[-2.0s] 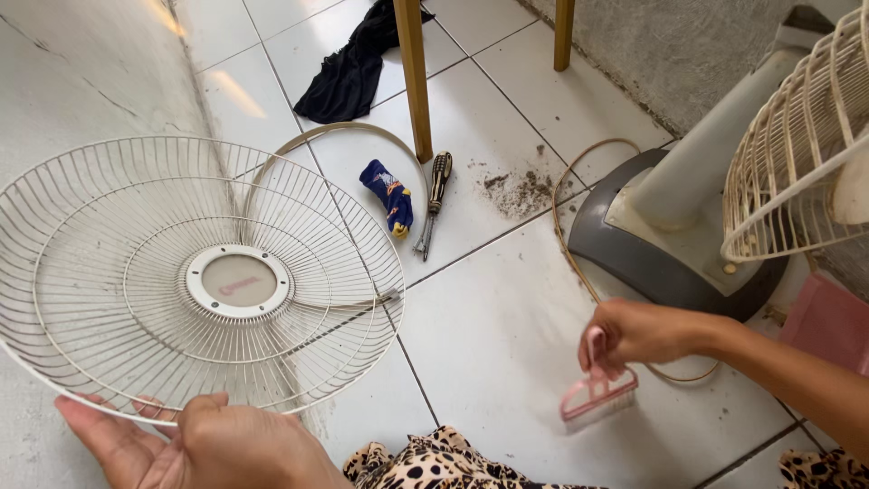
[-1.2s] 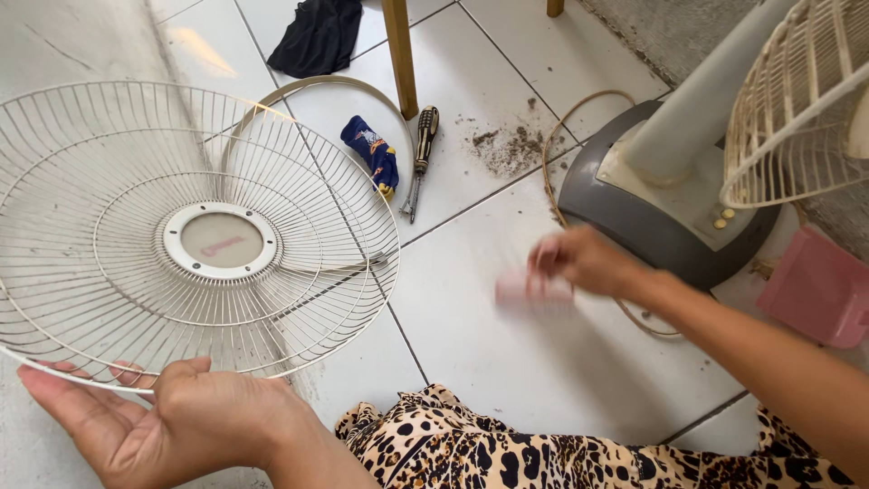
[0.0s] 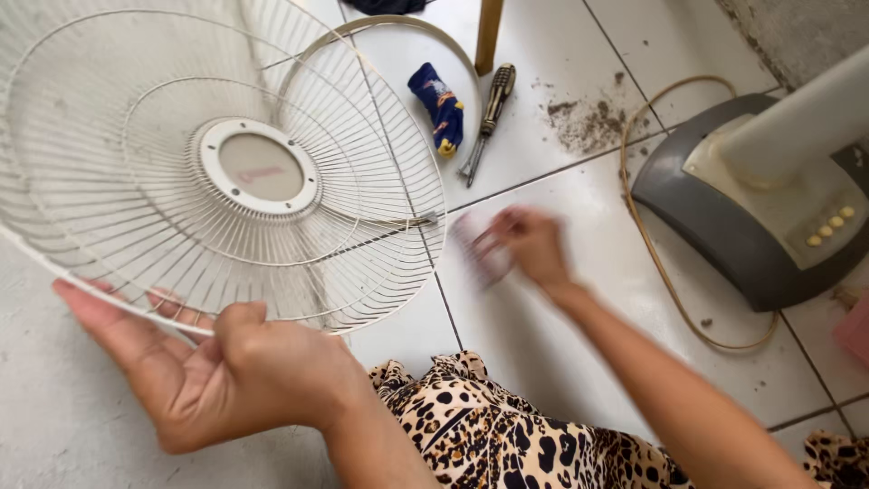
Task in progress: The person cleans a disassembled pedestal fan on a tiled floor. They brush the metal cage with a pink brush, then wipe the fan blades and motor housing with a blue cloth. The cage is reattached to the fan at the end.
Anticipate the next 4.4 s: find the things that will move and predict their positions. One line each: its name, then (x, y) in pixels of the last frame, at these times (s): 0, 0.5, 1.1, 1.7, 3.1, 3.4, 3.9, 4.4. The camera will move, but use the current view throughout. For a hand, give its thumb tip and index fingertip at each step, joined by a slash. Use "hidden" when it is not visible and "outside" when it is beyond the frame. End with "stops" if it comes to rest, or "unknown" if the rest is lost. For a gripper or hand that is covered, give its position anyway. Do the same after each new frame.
white wire fan front cage: (242, 163) (215, 140) (281, 169) (339, 202) (500, 270) (529, 293) (539, 300) (536, 298)
pink hand brush: (485, 247) (367, 297) (589, 312) (592, 239) (538, 155) (506, 221) (498, 162) (479, 240)
left hand: (241, 317)/(92, 297) (239, 336)/(70, 324) (247, 321)/(100, 270) (273, 331)/(138, 236) (380, 258)/(367, 176) (406, 247)/(405, 194) (413, 247)/(423, 194) (413, 247)/(421, 195)
right hand: (491, 227)/(491, 232) (387, 285)/(379, 281) (608, 293)/(599, 303) (617, 246)/(602, 240) (553, 163)/(540, 159) (510, 197)/(506, 199) (518, 169)/(508, 163) (493, 229)/(482, 230)

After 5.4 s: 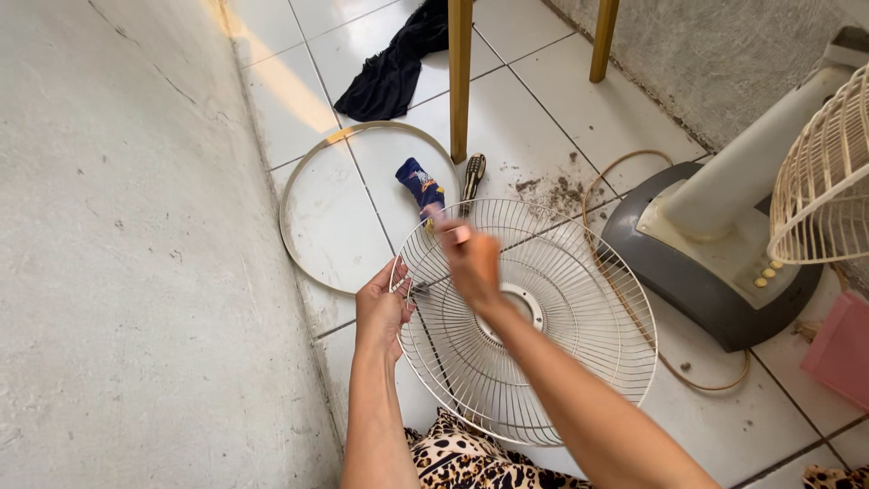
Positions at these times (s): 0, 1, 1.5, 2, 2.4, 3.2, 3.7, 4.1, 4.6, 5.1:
white wire fan front cage: (520, 318) (507, 299) (514, 293) (503, 297) (502, 301) (495, 287) (492, 281) (488, 265) (497, 271) (505, 269)
pink hand brush: (448, 228) (502, 220) (463, 231) (430, 285) (408, 292) (470, 338) (472, 379) (482, 376) (574, 285) (506, 274)
left hand: (402, 308)/(399, 259) (403, 291)/(392, 256) (350, 268)/(388, 260) (346, 270)/(389, 260) (353, 269)/(388, 265) (388, 286)/(380, 255) (384, 275)/(372, 251) (379, 261)/(367, 241) (389, 264)/(379, 242) (393, 267)/(387, 232)
right hand: (442, 228)/(437, 232) (507, 211)/(504, 210) (446, 248)/(441, 264) (432, 272)/(427, 283) (434, 269)/(428, 273) (479, 337)/(473, 339) (491, 373)/(482, 370) (492, 390)/(482, 384) (577, 291)/(570, 295) (505, 298)/(497, 291)

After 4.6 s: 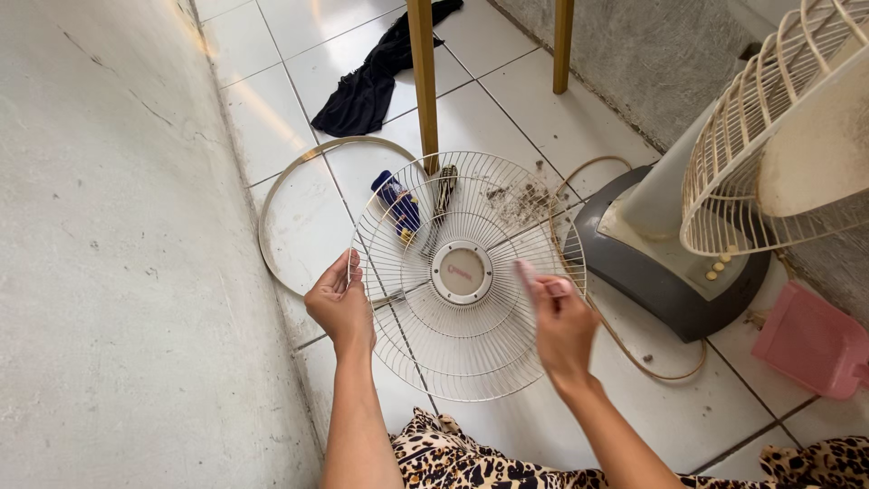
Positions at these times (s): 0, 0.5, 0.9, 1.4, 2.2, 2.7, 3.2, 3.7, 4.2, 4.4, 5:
pink hand brush: (536, 283) (471, 276) (491, 269) (484, 286) (490, 270) (468, 277) (462, 274) (479, 249) (428, 288) (475, 217) (517, 253)
left hand: (361, 272)/(351, 252) (364, 274)/(356, 241) (369, 267)/(360, 241) (360, 278)/(353, 242) (356, 280)/(345, 249) (356, 276)/(344, 248) (355, 269)/(345, 248) (354, 277)/(342, 252) (357, 281)/(345, 253) (357, 281)/(346, 254) (351, 292)/(339, 266)
right hand: (538, 288)/(534, 293) (472, 298)/(463, 292) (477, 294)/(474, 281) (494, 252)/(494, 258) (509, 257)/(505, 260) (490, 250)/(489, 255) (469, 243)/(468, 250) (476, 242)/(484, 263) (444, 265)/(441, 267) (475, 222)/(467, 224) (517, 249)/(512, 260)

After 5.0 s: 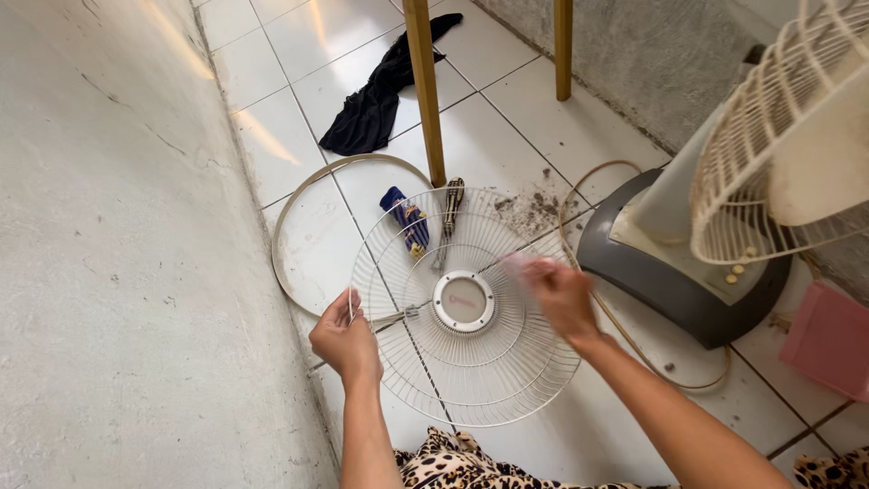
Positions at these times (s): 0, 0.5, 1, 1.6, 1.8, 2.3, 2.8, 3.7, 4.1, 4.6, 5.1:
white wire fan front cage: (466, 303) (467, 317) (447, 307) (447, 299) (458, 306) (462, 300) (467, 300) (470, 301) (478, 295) stops
pink hand brush: (527, 272) (707, 385) (837, 424) (565, 347) (531, 312) (510, 246) (507, 231) (435, 309) (407, 360) (495, 298) (431, 302)
left hand: (361, 316)/(349, 289) (510, 347)/(484, 342) (492, 339)/(499, 330) (336, 295)/(352, 287) (345, 290)/(357, 306) (353, 303)/(363, 310) (355, 301)/(366, 307) (359, 298)/(372, 300) (366, 301)/(377, 303) (364, 303)/(376, 300) (362, 296)/(376, 290)
right hand: (526, 268)/(522, 279) (727, 378)/(717, 374) outside/(849, 413) (591, 340)/(583, 330) (533, 314)/(533, 299) (520, 223)/(514, 231) (505, 213)/(502, 218) (444, 292)/(445, 291) (416, 341)/(418, 338) (495, 293)/(492, 288) (442, 264)/(446, 269)

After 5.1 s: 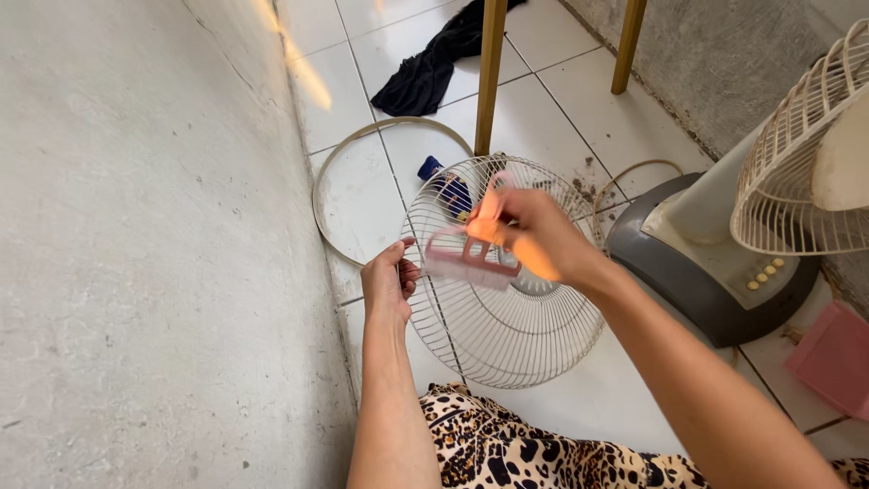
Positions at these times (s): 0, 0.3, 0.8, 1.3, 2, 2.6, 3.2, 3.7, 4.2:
white wire fan front cage: (511, 268) (515, 269) (519, 274) (516, 271) (510, 275) (508, 279) (505, 279) (505, 281) (497, 279)
pink hand brush: (474, 253) (446, 223) (489, 148) (452, 145) (552, 179) (532, 207) (549, 249) (573, 242) (542, 330)
left hand: (400, 245)/(413, 242) (372, 234)/(416, 241) (343, 237)/(419, 244) (403, 222)/(416, 244) (403, 234)/(412, 250) (400, 233)/(410, 248) (397, 230)/(405, 248) (394, 233)/(403, 251) (389, 237)/(397, 253)
right hand: (490, 219)/(494, 223) (460, 184)/(459, 188) (474, 116)/(469, 124) (470, 115)/(475, 120) (564, 159)/(563, 165) (544, 182)/(545, 182) (581, 212)/(581, 212) (580, 239)/(587, 242) (564, 321)/(557, 319)

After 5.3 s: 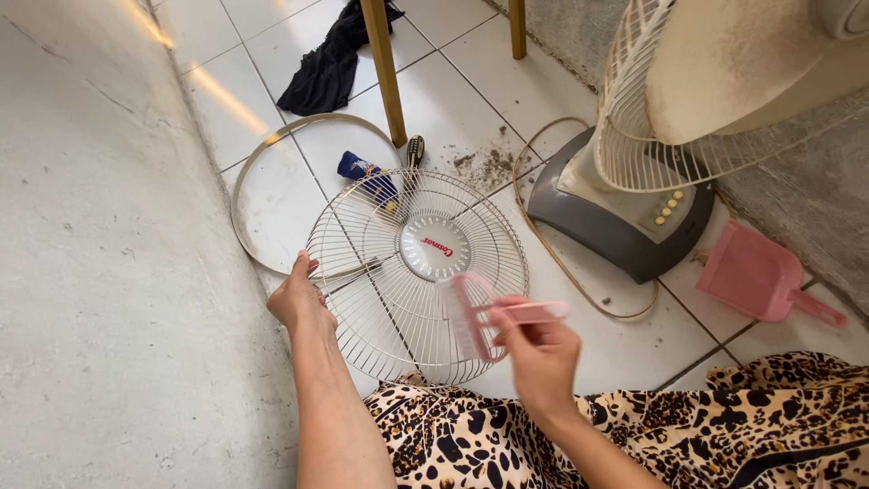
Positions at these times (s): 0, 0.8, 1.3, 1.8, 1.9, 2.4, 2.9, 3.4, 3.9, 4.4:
white wire fan front cage: (425, 269) (428, 278) (438, 277) (435, 282) (433, 279) (428, 274) (409, 253) (398, 261) (440, 258) (444, 260)
pink hand brush: (486, 315) (539, 263) (484, 131) (462, 124) (473, 128) (453, 267) (558, 265) (602, 266) (478, 220) (542, 279)
left hand: (305, 251)/(315, 264) (301, 249)/(312, 259) (307, 238)/(320, 246) (310, 239)/(322, 246) (303, 240)/(316, 250) (302, 245)/(315, 255) (267, 229)/(292, 259) (328, 272)/(315, 292) (325, 299)/(308, 302) (354, 272)/(359, 270)
right hand: (516, 310)/(514, 299) (557, 247)/(558, 244) (492, 113)/(496, 120) (455, 96)/(454, 103) (473, 98)/(472, 108) (474, 240)/(462, 241) (576, 252)/(572, 257) (625, 250)/(620, 248) (483, 217)/(485, 211) (550, 271)/(548, 261)

